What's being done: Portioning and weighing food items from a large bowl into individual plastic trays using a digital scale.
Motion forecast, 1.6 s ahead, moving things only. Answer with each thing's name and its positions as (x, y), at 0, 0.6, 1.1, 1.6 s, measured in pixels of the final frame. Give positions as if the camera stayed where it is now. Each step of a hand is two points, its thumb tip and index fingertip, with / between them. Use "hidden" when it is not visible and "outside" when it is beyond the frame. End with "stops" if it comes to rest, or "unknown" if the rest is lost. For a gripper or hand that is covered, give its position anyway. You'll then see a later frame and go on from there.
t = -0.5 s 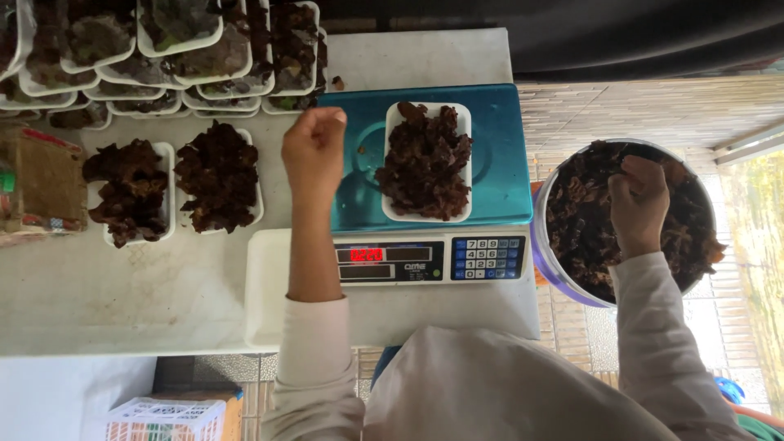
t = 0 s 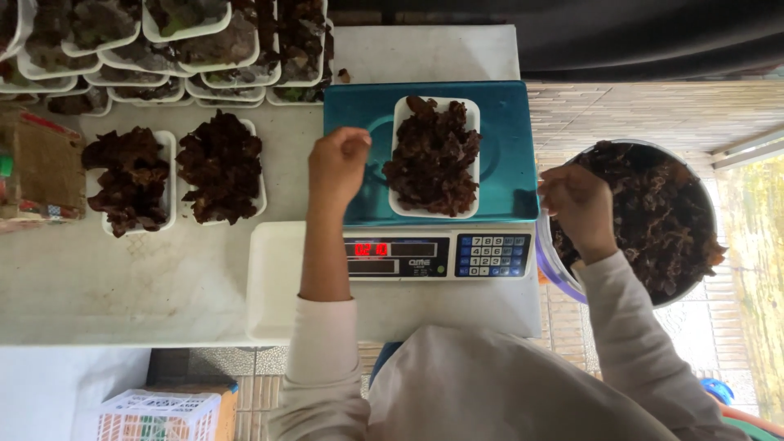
white tray of dark leafy food: (435, 157) (435, 157) (433, 157) (297, 170)
left hand: (368, 141)/(370, 135) (384, 164)/(390, 160) (388, 176)/(393, 174) (249, 206)/(256, 188)
right hand: (556, 187)/(543, 178) (502, 186)/(489, 177) (478, 190)/(478, 179) (361, 209)/(359, 191)

